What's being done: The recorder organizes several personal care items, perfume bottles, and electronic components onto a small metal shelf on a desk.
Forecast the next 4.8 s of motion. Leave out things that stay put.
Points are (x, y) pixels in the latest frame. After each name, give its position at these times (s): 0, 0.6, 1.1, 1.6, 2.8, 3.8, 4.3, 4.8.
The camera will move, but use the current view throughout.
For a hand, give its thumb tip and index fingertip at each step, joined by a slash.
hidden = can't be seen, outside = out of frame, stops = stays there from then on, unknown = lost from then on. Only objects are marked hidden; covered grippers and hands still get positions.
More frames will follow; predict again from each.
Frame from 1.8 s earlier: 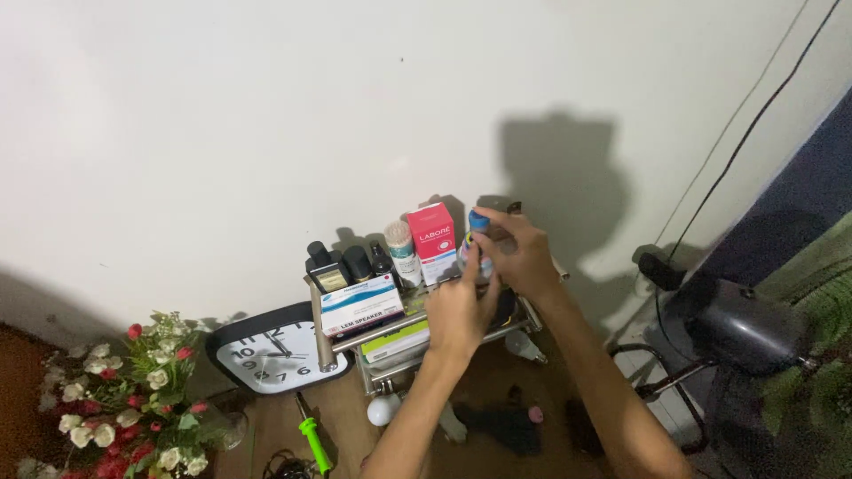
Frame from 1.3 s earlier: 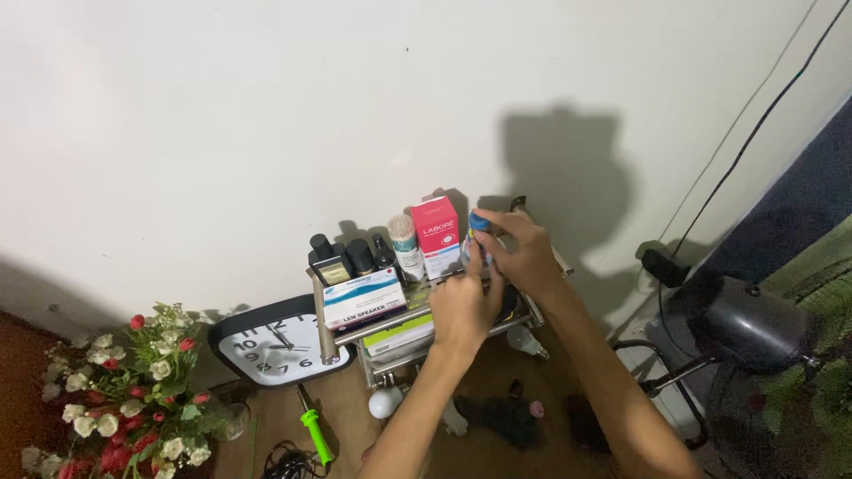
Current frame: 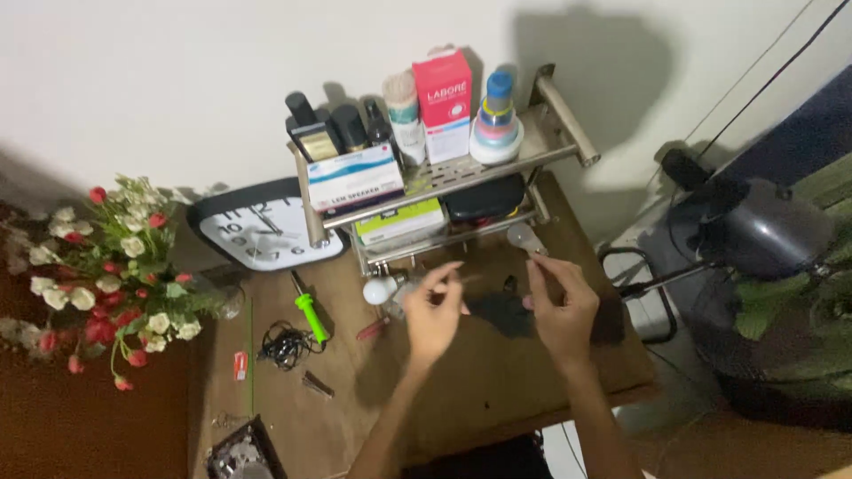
small pink-capped container: (528, 302) (527, 303) (523, 289) (505, 291) (321, 157) (314, 152) (324, 162) (324, 162)
left hand: (457, 281)/(460, 265) (519, 317)/(518, 307) (531, 305)/(511, 273) (512, 299)/(502, 277) (327, 188)/(299, 160) (319, 178)/(301, 159) (302, 203)/(286, 188) (341, 321)/(342, 318)
right hand: (531, 270)/(533, 256) (527, 313)/(527, 292) (523, 300)/(531, 278) (508, 306)/(514, 279) (322, 168)/(328, 140) (314, 161)/(318, 139) (310, 166)/(318, 156) (364, 315)/(361, 303)

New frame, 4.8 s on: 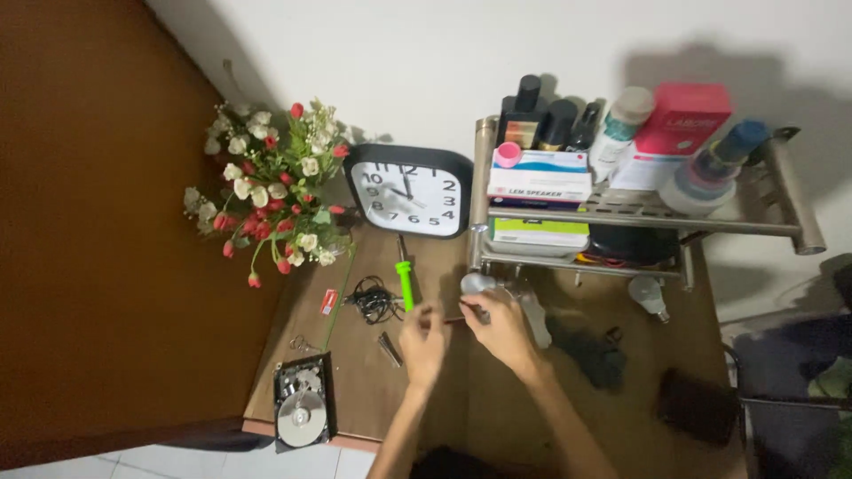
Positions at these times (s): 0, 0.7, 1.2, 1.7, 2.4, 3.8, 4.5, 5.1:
slim red tube: (453, 319) (450, 328) (465, 329) (531, 326) (618, 257) (612, 180) stops
left hand: (437, 306)/(436, 302) (444, 341)/(441, 337) (469, 333)/(463, 321) (527, 316)/(536, 308) (616, 266)/(617, 243) (594, 195)/(614, 152) (607, 217)/(632, 173) (494, 338)/(502, 321)
right hand: (464, 310)/(465, 297) (463, 339)/(463, 324) (473, 346)/(467, 332) (537, 342)/(531, 323) (604, 283)/(610, 260) (595, 190)/(600, 174) (622, 202)/(637, 182) (563, 339)/(566, 324)

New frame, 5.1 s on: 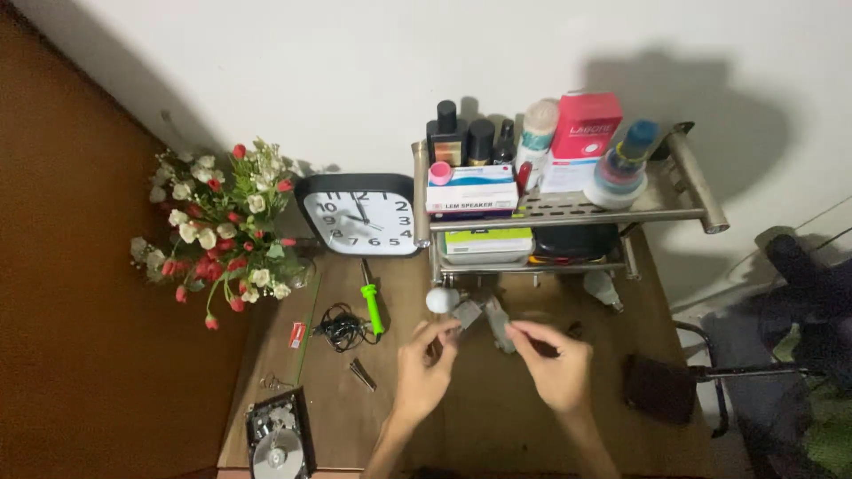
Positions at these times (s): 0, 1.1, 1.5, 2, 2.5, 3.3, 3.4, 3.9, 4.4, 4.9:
opened hard disk drive: (280, 436) (280, 436) (280, 436) (280, 436) (244, 443) (276, 416) (290, 412) (478, 376) (513, 376) (509, 375)
left hand: (452, 341)/(457, 324) (439, 377)/(442, 366) (420, 384)/(425, 374) (369, 398)/(371, 386) (292, 432)/(249, 432) (333, 433)/(252, 416) (342, 427)/(264, 403) (469, 419)/(465, 341) (490, 413)/(507, 342) (485, 412)/(499, 344)
right hand: (515, 333)/(516, 318) (487, 389)/(487, 382) (467, 389)/(468, 382) (416, 391)/(416, 383) (328, 388)/(323, 379) (324, 364)/(328, 359) (341, 361)/(345, 357) (520, 371)/(525, 370) (545, 385)/(551, 385) (541, 391)/(546, 391)

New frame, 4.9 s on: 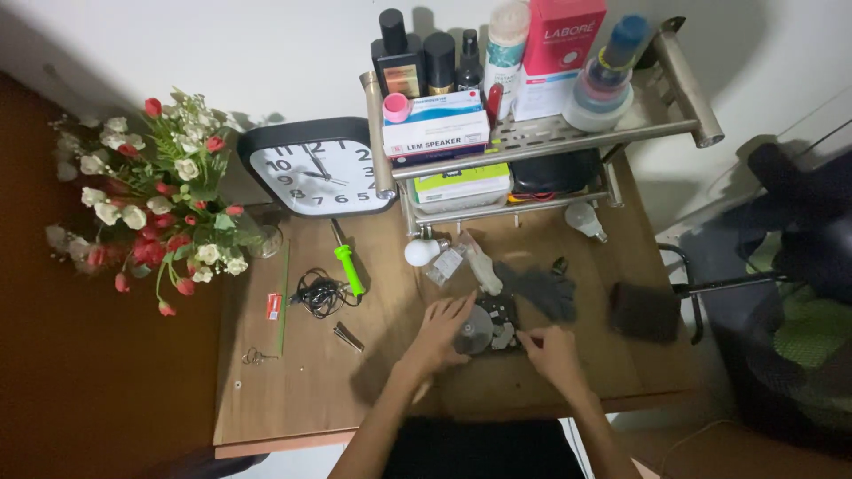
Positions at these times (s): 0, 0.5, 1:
left hand: (465, 363)/(473, 294) (414, 200)/(399, 179) (404, 186)/(414, 184)
right hand: (519, 334)/(524, 334) (527, 176)/(518, 174) (500, 168)/(496, 164)

